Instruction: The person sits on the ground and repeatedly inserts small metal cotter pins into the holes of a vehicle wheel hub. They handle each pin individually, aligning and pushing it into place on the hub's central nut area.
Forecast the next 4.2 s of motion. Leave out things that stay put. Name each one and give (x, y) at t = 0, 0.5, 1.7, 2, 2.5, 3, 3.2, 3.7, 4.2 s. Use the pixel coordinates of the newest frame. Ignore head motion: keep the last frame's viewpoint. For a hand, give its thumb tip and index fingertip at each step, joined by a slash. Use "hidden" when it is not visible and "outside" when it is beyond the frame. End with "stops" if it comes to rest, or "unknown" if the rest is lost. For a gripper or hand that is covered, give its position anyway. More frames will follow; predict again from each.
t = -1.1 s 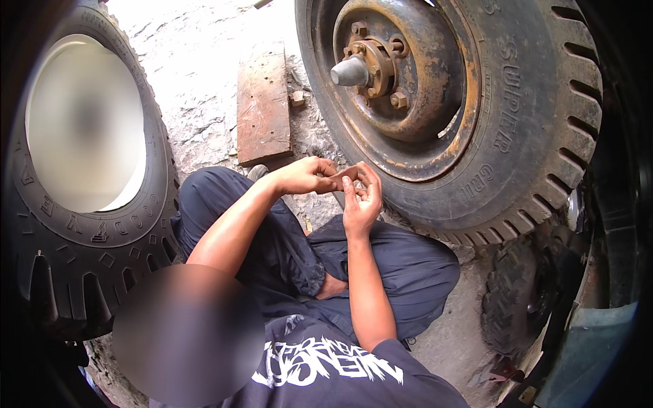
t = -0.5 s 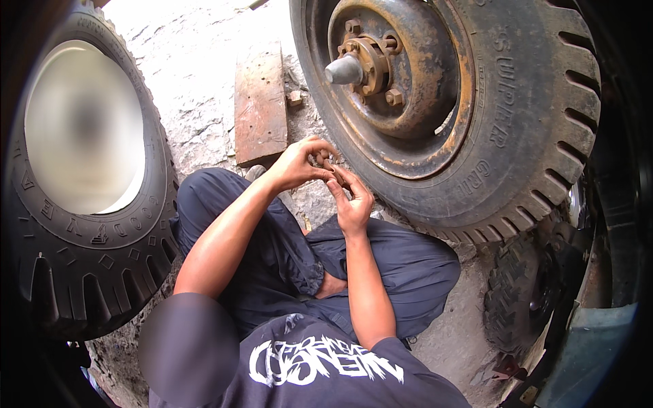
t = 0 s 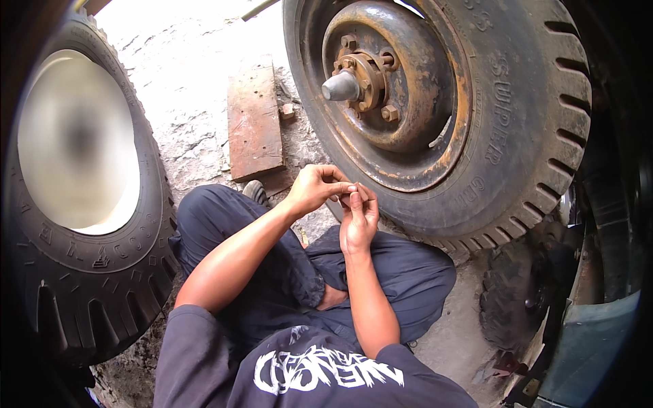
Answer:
small reddish-brown piece of sandpaper: (350, 191) (406, 138) (392, 102) (394, 94) (389, 131) (366, 199) (349, 203) (341, 188) (340, 116)
left hand: (354, 187)/(349, 187) (305, 92)/(310, 91) (330, 104)/(350, 116) (335, 102)/(355, 116) (325, 96)/(346, 111) (357, 167)/(345, 173) (345, 199)/(330, 198) (345, 175)/(345, 174) (349, 110)/(341, 103)
right hand: (357, 194)/(359, 186) (394, 131)/(406, 118) (393, 93)/(399, 85) (395, 89)/(399, 79) (388, 132)/(388, 118) (358, 195)/(365, 193) (342, 197)/(349, 196) (343, 198)/(348, 184) (344, 198)/(345, 185)

